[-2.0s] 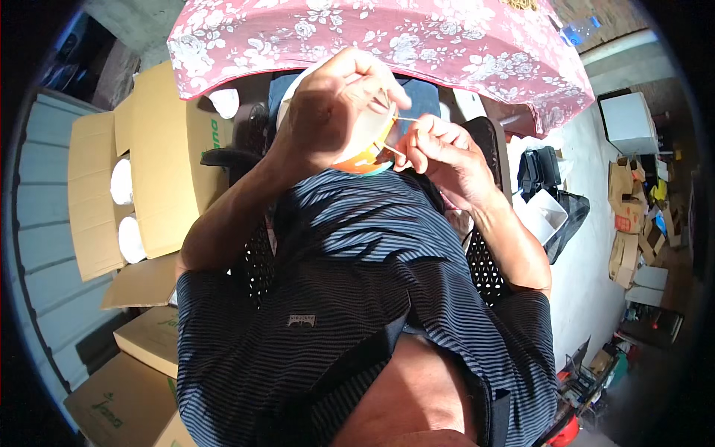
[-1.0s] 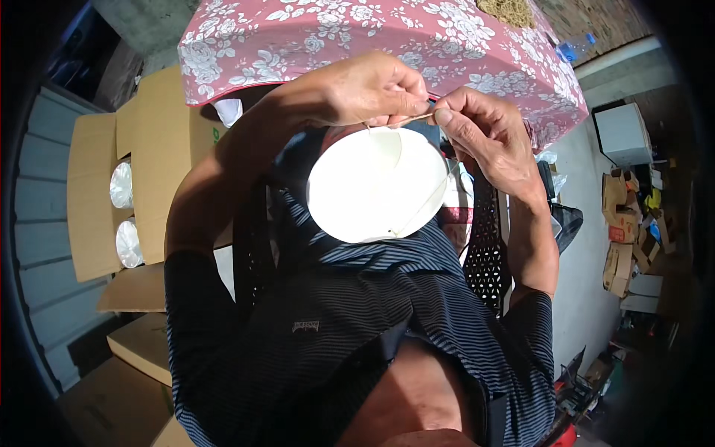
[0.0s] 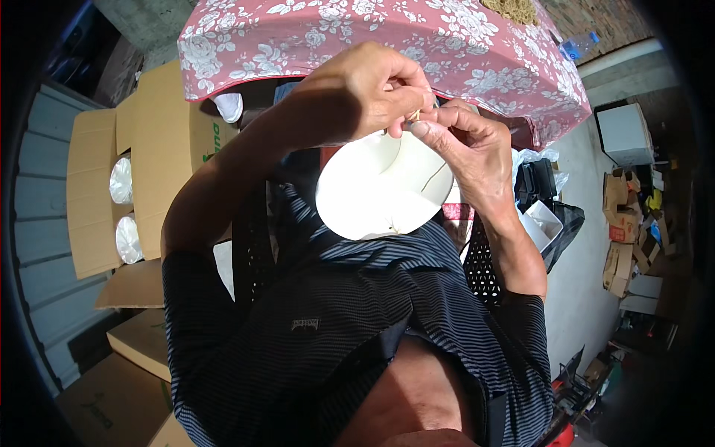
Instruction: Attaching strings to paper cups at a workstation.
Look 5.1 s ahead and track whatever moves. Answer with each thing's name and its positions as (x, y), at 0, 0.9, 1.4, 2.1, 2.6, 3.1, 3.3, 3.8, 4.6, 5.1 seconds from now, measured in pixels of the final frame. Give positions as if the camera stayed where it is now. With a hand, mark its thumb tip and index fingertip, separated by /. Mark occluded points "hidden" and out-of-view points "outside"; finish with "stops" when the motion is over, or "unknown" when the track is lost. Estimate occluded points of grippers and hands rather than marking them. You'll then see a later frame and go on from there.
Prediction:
orange printed paper cup: (383, 187) (381, 177) (382, 177) (380, 172) (379, 172) (380, 173) (380, 170) (377, 164) (383, 167) (390, 168)
piece of tan twine: (413, 116) (429, 130) (429, 127) (420, 128) (415, 117) (416, 126) (420, 124) (422, 117) (424, 118) (434, 121)
left hand: (428, 104)/(421, 110) (418, 117)/(417, 100) (421, 136)/(422, 119) (409, 126)/(409, 118) (408, 119)/(403, 112) (401, 119)/(404, 114) (406, 119)/(405, 113) (416, 111)/(413, 89) (404, 120)/(407, 99) (418, 125)/(418, 115)
right hand: (415, 126)/(414, 123) (427, 151)/(429, 149) (434, 131)/(427, 135) (420, 132)/(418, 133) (422, 132)/(426, 128) (421, 135)/(425, 128) (423, 131)/(424, 128) (426, 125)/(429, 121) (449, 116)/(438, 122) (441, 124)/(441, 129)

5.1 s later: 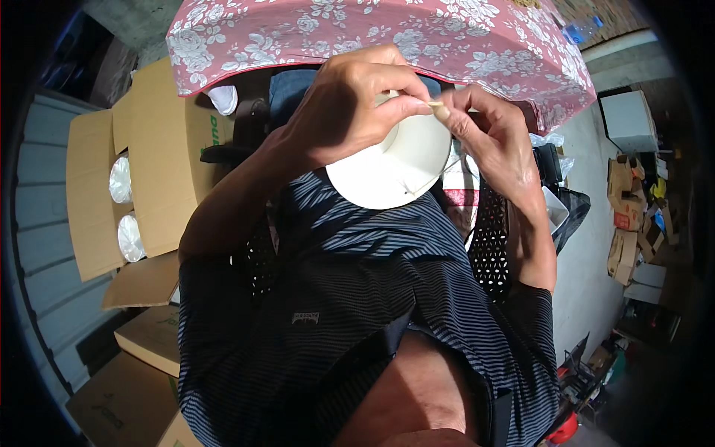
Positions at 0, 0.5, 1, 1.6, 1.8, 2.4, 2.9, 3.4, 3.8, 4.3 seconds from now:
orange printed paper cup: (389, 154) (435, 143) (430, 129) (404, 92) outside hidden hidden hidden hidden hidden
left hand: (417, 108)/(417, 98) (389, 94)/(391, 88) (385, 93)/(390, 76) (400, 21)/(402, 18) outside unknown
right hand: (442, 106)/(442, 112) (544, 153)/(516, 160) (455, 105)/(441, 108) (433, 94)/(424, 90) (419, 80)/(408, 78) (375, 15)/(365, 11) unknown

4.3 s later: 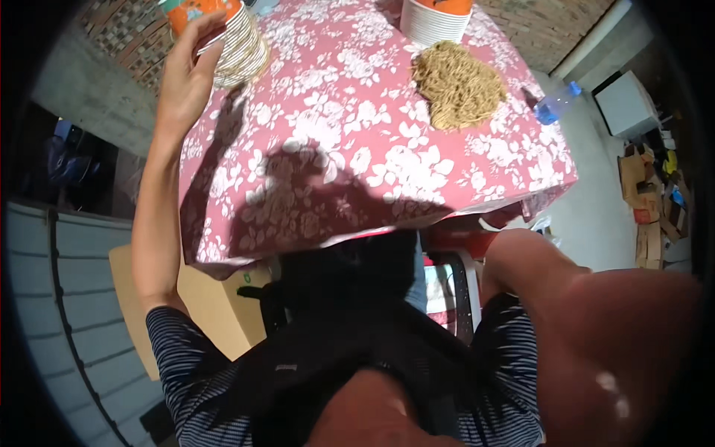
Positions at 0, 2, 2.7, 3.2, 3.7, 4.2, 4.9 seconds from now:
orange printed paper cup: (445, 6) (445, 6) outside outside outside (331, 115) (358, 122)
left hand: (219, 44)/(224, 20) (266, 13)/(255, 0) (435, 42)/(435, 38) (444, 42)/(443, 40) (398, 27)/outside (311, 168)/(304, 158) (337, 187)/(336, 161)
right hand: (623, 245)/(618, 208) outside outside outside (504, 19)/(492, 24) (473, 140)/(481, 133) (474, 123)/(470, 133)

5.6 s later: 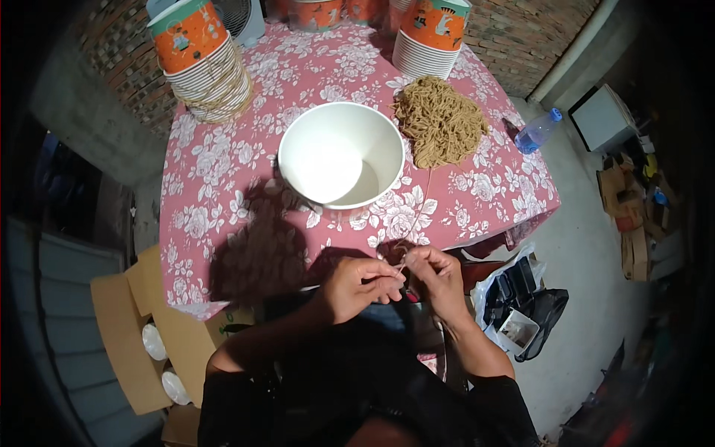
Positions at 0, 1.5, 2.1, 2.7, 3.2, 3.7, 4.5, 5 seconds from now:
orange printed paper cup: (342, 155) (339, 146) (334, 333) (344, 362) (346, 372) (348, 370) (345, 370) (332, 362)
piece of tan twine: (414, 229) (414, 220) (433, 295) (392, 309) (385, 313) (382, 323) (389, 353) (393, 348)
left hand: (396, 285)/(400, 277) (390, 192)/(380, 172) (313, 369)/(304, 367) (316, 360)/(319, 351) (337, 365)/(341, 355) (335, 363)/(339, 355) (343, 382)/(325, 372) (350, 383)/(332, 378)
right hand: (411, 257)/(404, 262) (427, 250)/(423, 256) (437, 317)/(432, 314) (364, 335)/(364, 332) (358, 337)/(358, 333) (354, 348)/(354, 342) (374, 382)/(373, 378) (375, 383)/(375, 381)

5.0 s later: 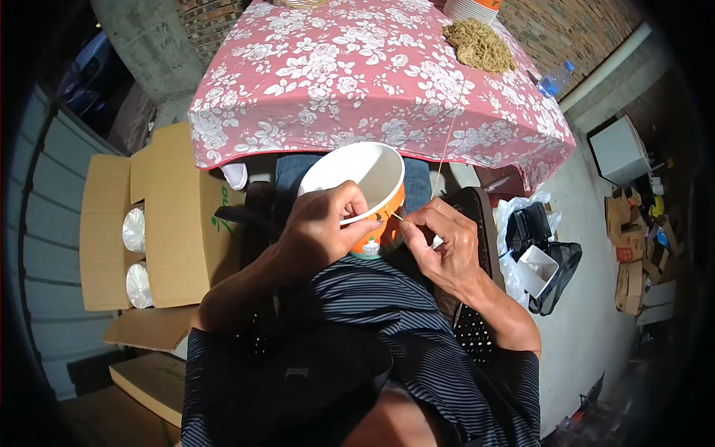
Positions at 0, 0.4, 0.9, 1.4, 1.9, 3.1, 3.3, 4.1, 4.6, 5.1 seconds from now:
orange printed paper cup: (357, 197) (358, 199) (360, 199) (359, 197) (360, 198) (343, 198) stops
piece of tan twine: (440, 163) (440, 167) (439, 168) (439, 171) (438, 171) (431, 178) stops
left hand: (374, 227)/(355, 213) (376, 230)/(360, 218) (379, 237)/(364, 222) (377, 236)/(364, 223) (379, 237)/(368, 225) (375, 233)/(383, 228) (379, 228)/(384, 204) (379, 241)/(384, 190) (383, 247)/(386, 193) (381, 226)/(385, 221)
right hand: (409, 225)/(409, 222) (408, 226)/(413, 228) (406, 227)/(413, 230) (411, 230)/(412, 239) (408, 229)/(407, 238) (394, 236)/(398, 222) (401, 231)/(402, 224) stops

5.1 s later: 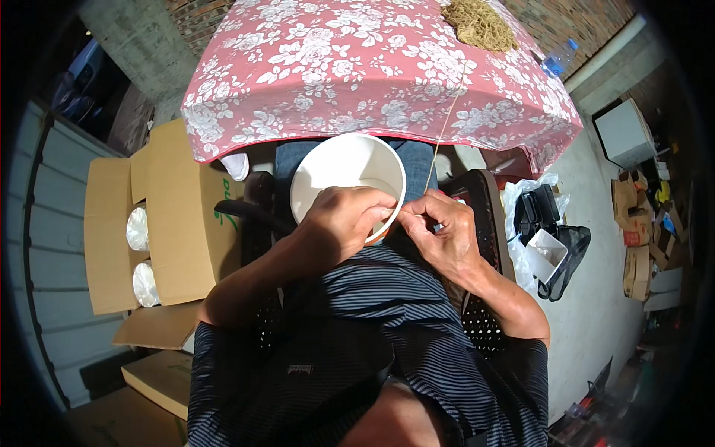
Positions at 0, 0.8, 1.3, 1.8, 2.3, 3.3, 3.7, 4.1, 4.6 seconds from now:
orange printed paper cup: (349, 187) (351, 186) (362, 190) (372, 185) stops
piece of tan twine: (432, 165) (428, 159) (435, 161) (411, 212) (445, 217) (445, 196) (427, 222) (450, 232) (435, 215)
left hand: (384, 213)/(388, 207) (384, 209)/(381, 205) (389, 208)/(392, 212) (400, 215)/(401, 207) (430, 225)/(431, 214) (430, 203)/(426, 211) (428, 205)/(427, 201) (432, 231)/(439, 214) (426, 218)/(431, 211)
right hand: (403, 217)/(406, 212) (405, 226)/(407, 203) (403, 221)/(402, 216) (403, 223)/(396, 224) (464, 217)/(457, 205) (443, 219)/(441, 220) (436, 230)/(438, 230) (444, 234)/(441, 239) (452, 211)/(440, 215)

